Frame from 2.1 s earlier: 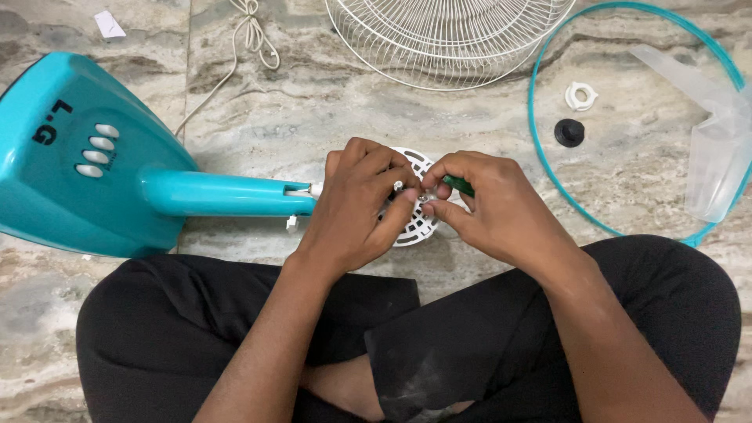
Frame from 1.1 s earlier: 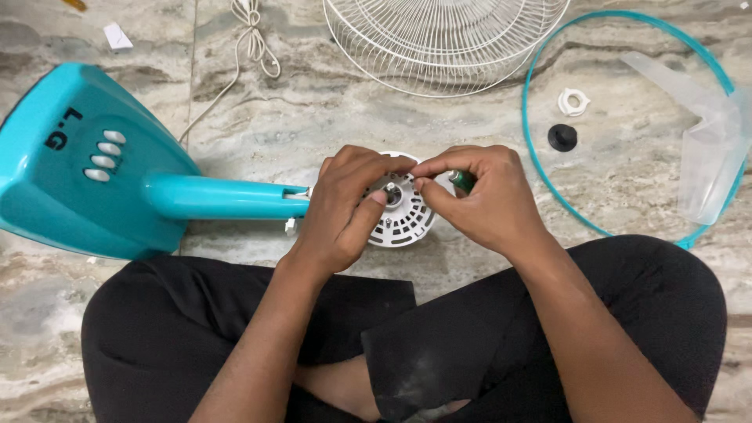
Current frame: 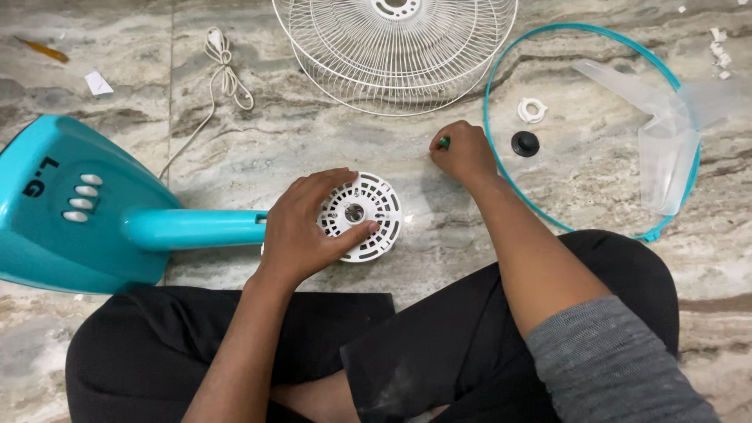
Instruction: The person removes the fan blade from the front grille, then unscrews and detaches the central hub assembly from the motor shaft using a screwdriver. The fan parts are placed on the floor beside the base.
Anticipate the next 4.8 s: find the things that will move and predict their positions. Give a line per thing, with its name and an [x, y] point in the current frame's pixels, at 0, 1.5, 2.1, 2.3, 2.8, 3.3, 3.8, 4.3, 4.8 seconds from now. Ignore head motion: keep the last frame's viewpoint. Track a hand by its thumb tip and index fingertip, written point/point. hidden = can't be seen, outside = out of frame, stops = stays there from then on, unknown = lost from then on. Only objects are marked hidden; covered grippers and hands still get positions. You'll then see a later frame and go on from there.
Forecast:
green-handled screwdriver: [443, 143] [450, 137] [428, 186] [411, 194] [391, 208] [390, 208] [385, 211] [374, 217] [375, 216]
left hand: [376, 227]/[351, 181] [379, 239]/[357, 184] [377, 267]/[350, 181] stops
right hand: [435, 153]/[434, 149] [438, 135]/[442, 146] [410, 190]/[432, 170] [394, 204]/[416, 179] [378, 221]/[389, 192] [378, 222]/[388, 193] [372, 229]/[382, 197] [357, 233]/[367, 209] [362, 228]/[364, 210]

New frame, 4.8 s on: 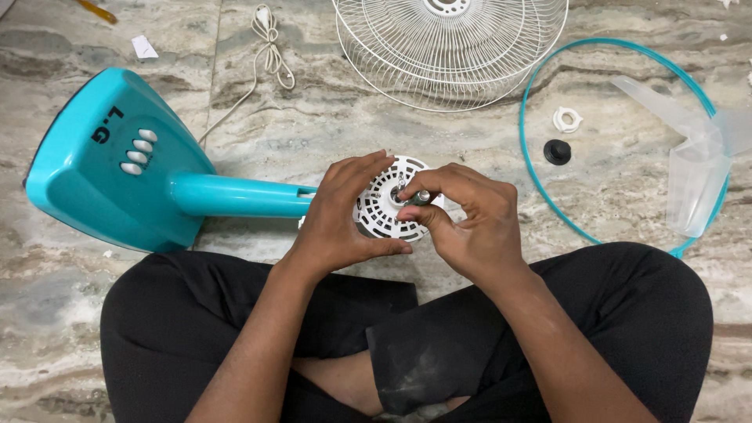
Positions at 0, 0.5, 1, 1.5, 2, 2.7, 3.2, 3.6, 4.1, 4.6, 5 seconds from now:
green-handled screwdriver: [417, 199] [415, 200] [395, 223] [400, 215] [405, 213] [432, 193] [423, 199] [428, 196] [413, 204] [434, 191] [439, 192]
right hand: [402, 209]/[407, 191] [398, 205]/[401, 186] [366, 244]/[386, 213] [375, 226]/[386, 201] [389, 220]/[389, 202] [406, 204]/[417, 185] [398, 211]/[409, 191] [401, 206]/[412, 188] [388, 215]/[394, 197] [417, 199]/[418, 184] [419, 201]/[424, 185]

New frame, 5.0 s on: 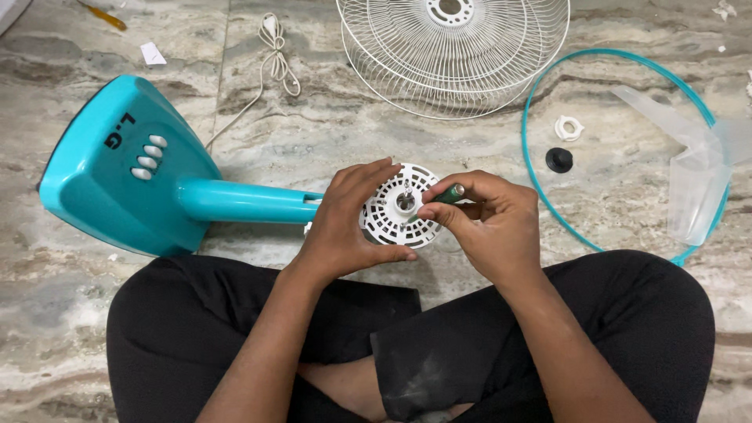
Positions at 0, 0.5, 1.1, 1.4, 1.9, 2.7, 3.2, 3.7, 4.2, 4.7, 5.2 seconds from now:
green-handled screwdriver: [444, 197] [426, 205] [428, 203] [423, 212] [423, 211] [419, 209] stops
left hand: [414, 266]/[397, 168] [413, 264]/[397, 168] [413, 263]/[398, 168] [413, 264]/[397, 168] [413, 264]/[396, 168] [404, 233]/[402, 216] [377, 234]/[403, 220] [374, 234]/[403, 222] [374, 235]/[402, 221] [403, 232]/[407, 219] [407, 234]/[406, 221]
right hand: [424, 207]/[429, 191] [402, 216]/[408, 199] [417, 214]/[408, 192] [408, 227]/[404, 188] [417, 215]/[407, 189] [403, 222]/[408, 193] [407, 236]/[408, 199] [416, 208]/[410, 193] [416, 213]/[411, 197] [420, 210]/[415, 196] [405, 230]/[408, 198]

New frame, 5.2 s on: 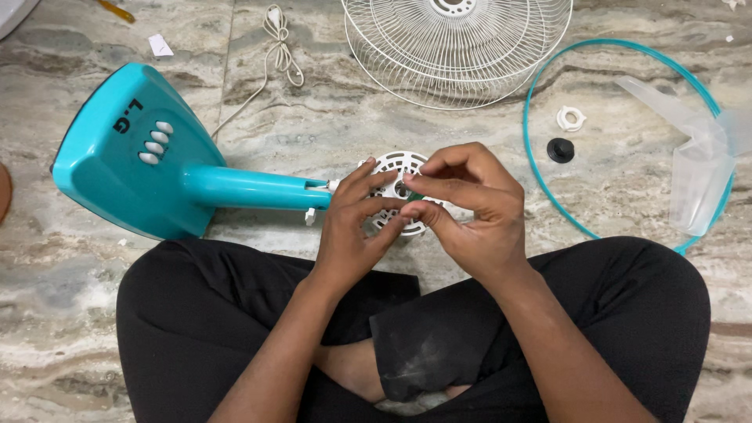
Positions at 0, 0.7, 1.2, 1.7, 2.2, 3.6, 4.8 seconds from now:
left hand: [409, 219]/[408, 206] [415, 211]/[410, 202] [416, 213]/[409, 196] [412, 211]/[407, 199] [413, 218]/[408, 194] [397, 208]/[404, 197] [397, 217]/[400, 204]
right hand: [404, 212]/[407, 179] [408, 197]/[410, 168] [408, 195]/[418, 178] [404, 200]/[409, 178] [408, 200]/[414, 173] [414, 184]/[409, 172] [394, 213]/[406, 194]

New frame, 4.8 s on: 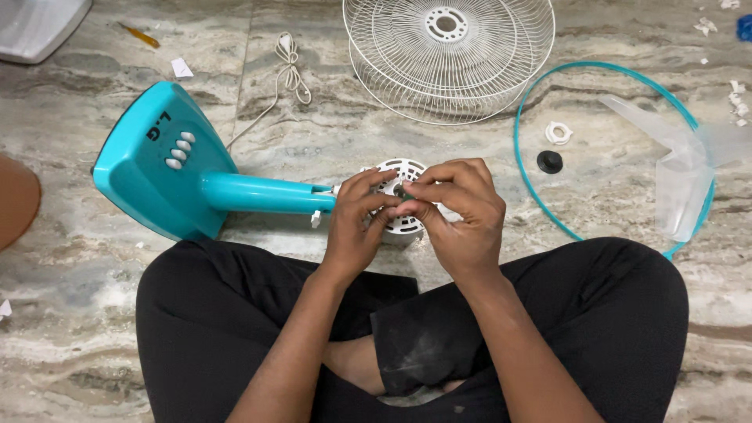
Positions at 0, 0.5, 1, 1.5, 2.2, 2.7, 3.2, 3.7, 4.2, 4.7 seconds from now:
green-handled screwdriver: [407, 195] [408, 195] [411, 190] [408, 189] [409, 184] [418, 184] [421, 182] stops
right hand: [395, 204]/[406, 185] [413, 185]/[405, 177] [410, 191]/[413, 173] [395, 196]/[400, 177] [410, 182]/[409, 165] [397, 196]/[412, 176] [404, 191]/[413, 157] [410, 186]/[419, 167] [408, 188]/[413, 161] [410, 191]/[420, 170]

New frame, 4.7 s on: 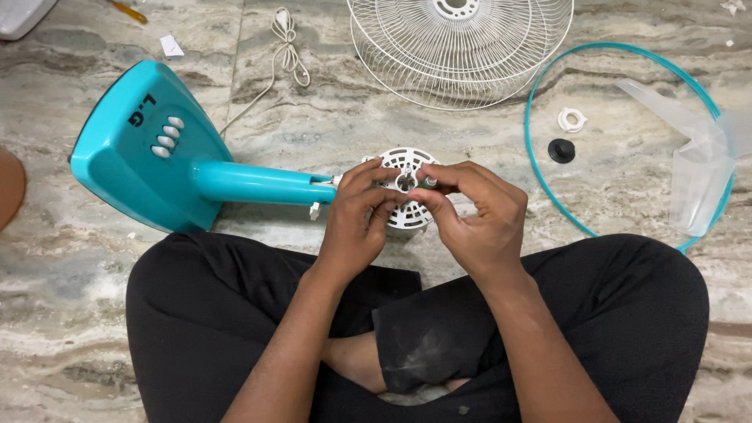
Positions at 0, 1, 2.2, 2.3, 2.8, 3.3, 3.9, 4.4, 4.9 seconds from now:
green-handled screwdriver: [427, 183] [414, 187] stops
left hand: [393, 205]/[404, 199] [410, 214]/[409, 201] [410, 214]/[410, 198] [410, 212]/[412, 198] [406, 211]/[408, 199] [409, 211]/[411, 196] stops
right hand: [412, 192]/[422, 170] [413, 187]/[409, 157] [397, 197]/[399, 172] [400, 194]/[402, 168] [408, 194]/[406, 170] [410, 188]/[407, 172] [398, 194]/[410, 177] [411, 183]/[408, 170] [416, 186]/[418, 171]

